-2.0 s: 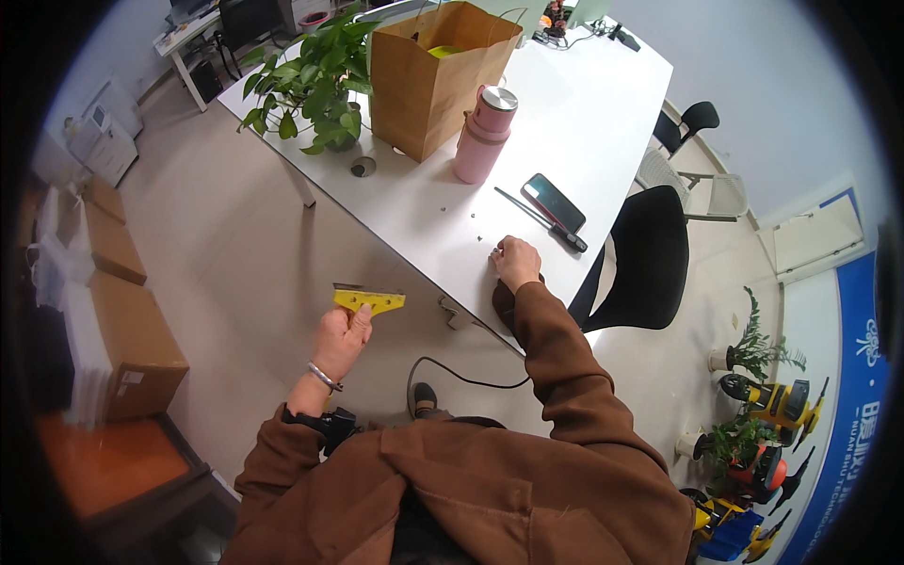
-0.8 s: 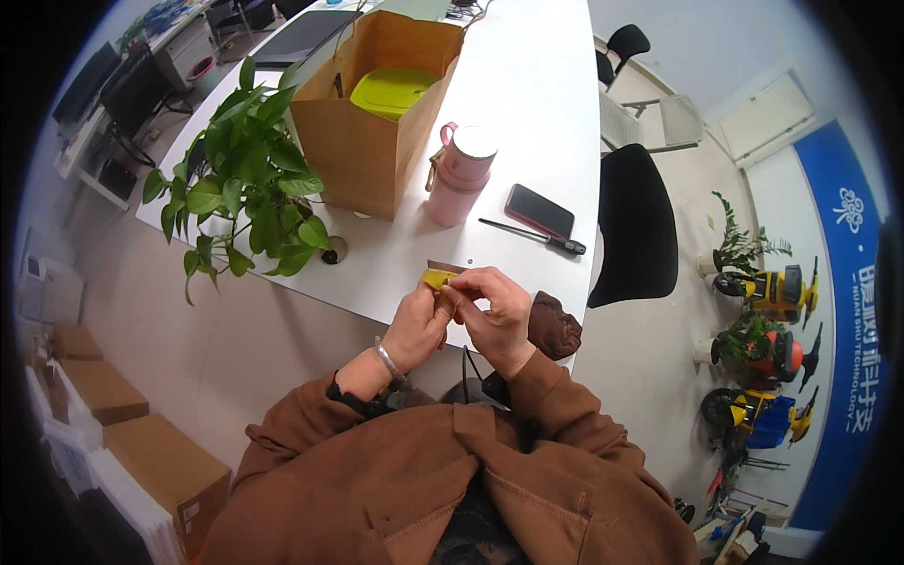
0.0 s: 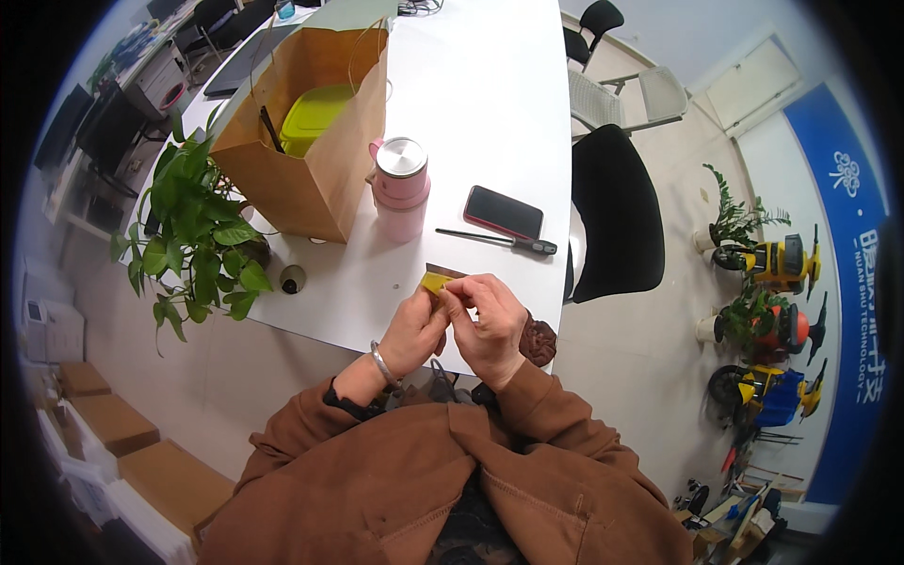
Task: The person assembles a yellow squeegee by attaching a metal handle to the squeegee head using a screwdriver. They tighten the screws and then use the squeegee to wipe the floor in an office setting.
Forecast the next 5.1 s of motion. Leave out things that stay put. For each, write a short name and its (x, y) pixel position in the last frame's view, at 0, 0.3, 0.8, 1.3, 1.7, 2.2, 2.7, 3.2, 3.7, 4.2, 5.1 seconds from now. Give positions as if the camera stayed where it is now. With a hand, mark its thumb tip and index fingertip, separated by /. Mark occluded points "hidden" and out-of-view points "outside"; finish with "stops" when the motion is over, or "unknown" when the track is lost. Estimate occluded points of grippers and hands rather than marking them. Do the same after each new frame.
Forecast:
yellow long-handled scraper (squeegee): (439, 284) (447, 280) (450, 282) (452, 280) stops
small metal screw: hidden hidden (489, 287) (491, 291) (489, 289) (493, 304) (468, 282) (461, 275) hidden hidden hidden
left hand: (450, 300)/(450, 300) (457, 291)/(458, 292) (443, 283)/(458, 288) (447, 291)/(450, 273) (449, 289)/(451, 265) (444, 286)/(450, 265) (453, 290)/(459, 275) (462, 290)/(461, 283) stops
right hand: (447, 295)/(453, 289) (463, 287)/(471, 281) (492, 289)/(498, 288) (493, 293)/(498, 292) (489, 295)/(494, 293) (496, 306)/(499, 305) (471, 291)/(474, 280) (466, 282)/(467, 273) stops

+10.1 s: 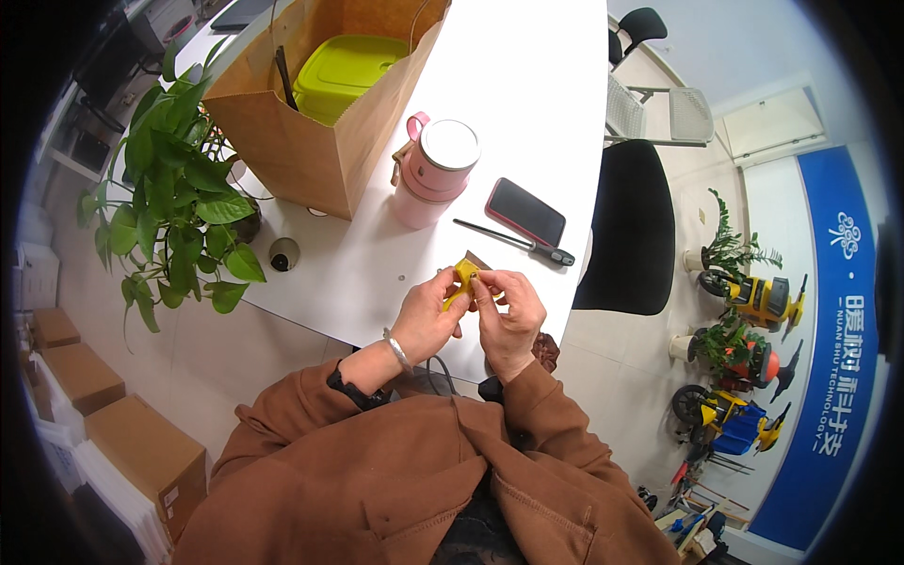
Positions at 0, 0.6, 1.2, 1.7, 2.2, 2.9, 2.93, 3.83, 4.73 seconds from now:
yellow long-handled scraper (squeegee): (468, 274) (478, 267) (477, 262) (500, 263) (522, 282) (497, 280) (496, 280) (473, 275) (471, 275)
left hand: (471, 293)/(472, 285) (460, 295)/(472, 254) (457, 302)/(458, 253) (433, 288)/(433, 268) (451, 303)/(454, 294) (399, 283)/(402, 275) (399, 282)/(402, 275) (471, 294)/(470, 287) (464, 303)/(477, 286)
right hand: (479, 283)/(481, 273) (464, 282)/(482, 277) (487, 283)/(485, 294) (516, 286)/(509, 296) (536, 300)/(526, 307) (510, 300)/(505, 302) (508, 300)/(503, 300) (483, 298)/(482, 294) (477, 298)/(476, 294)

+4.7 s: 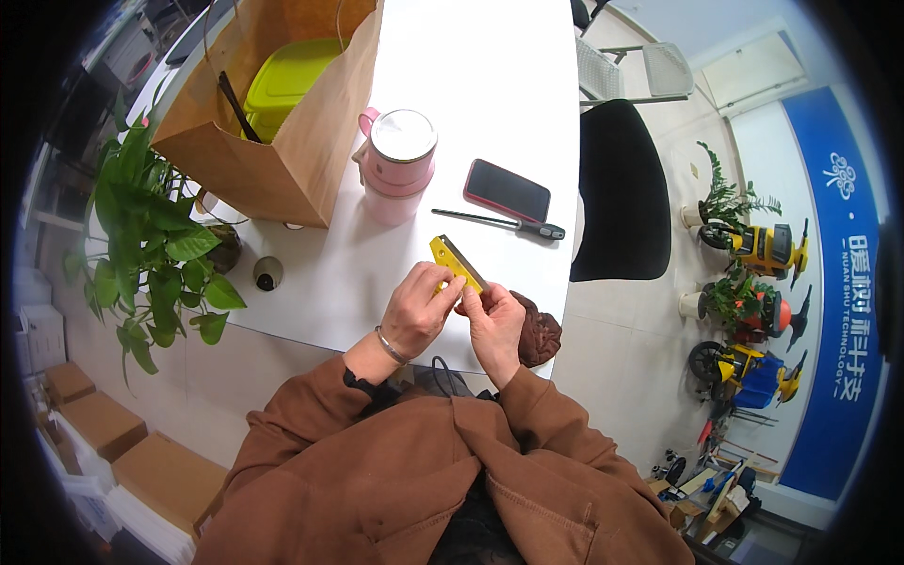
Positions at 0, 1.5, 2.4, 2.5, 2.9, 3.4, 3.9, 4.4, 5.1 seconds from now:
yellow long-handled scraper (squeegee): (455, 266) (409, 282) (374, 282) stops
black screwdriver: (507, 223) (506, 224) (499, 314) (493, 326) (461, 332) (461, 335) (461, 339) (456, 340) (460, 327)
left hand: (452, 295)/(461, 277) (394, 283)/(395, 276) (362, 287)/(361, 279) stops
right hand: (465, 288)/(465, 284) (553, 243)/(550, 227) (539, 367)/(548, 352) (529, 374)/(539, 354) (501, 375)/(506, 349) (500, 375)/(505, 351) (500, 373)/(489, 381) (496, 378)/(499, 357) (499, 360)/(501, 344)

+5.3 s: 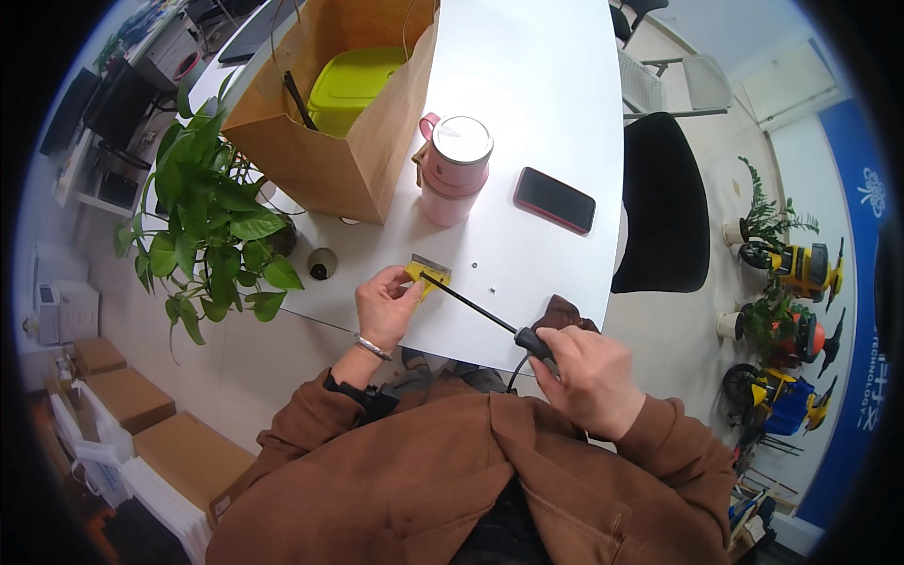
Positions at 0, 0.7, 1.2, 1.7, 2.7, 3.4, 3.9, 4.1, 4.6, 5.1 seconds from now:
right hand: (543, 361)/(549, 340) (547, 341)/(559, 329) (548, 355)/(555, 334) (543, 341)/(552, 327) (541, 355)/(545, 334) (536, 339)/(546, 326) (535, 353)/(543, 332) (537, 332)/(548, 319) (533, 344)/(545, 328) (526, 339)/(536, 333)

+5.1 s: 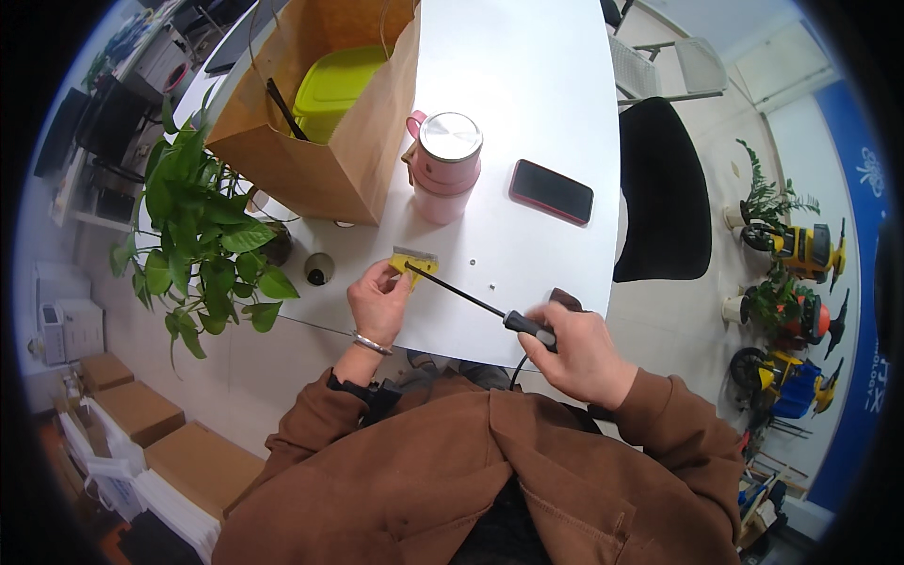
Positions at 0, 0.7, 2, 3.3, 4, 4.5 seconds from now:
yellow long-handled scraper (squeegee): (412, 267) (401, 265) stops
black screwdriver: (492, 309) (479, 309) (478, 309) (467, 316) (468, 323) (474, 314)
left hand: (407, 273)/(402, 259) (396, 271)/(393, 259) stops
right hand: (527, 337)/(537, 330) (512, 335)/(514, 340) (513, 341)/(519, 316) (499, 346)/(503, 353) (495, 357)/(512, 357) (507, 342)/(521, 336)

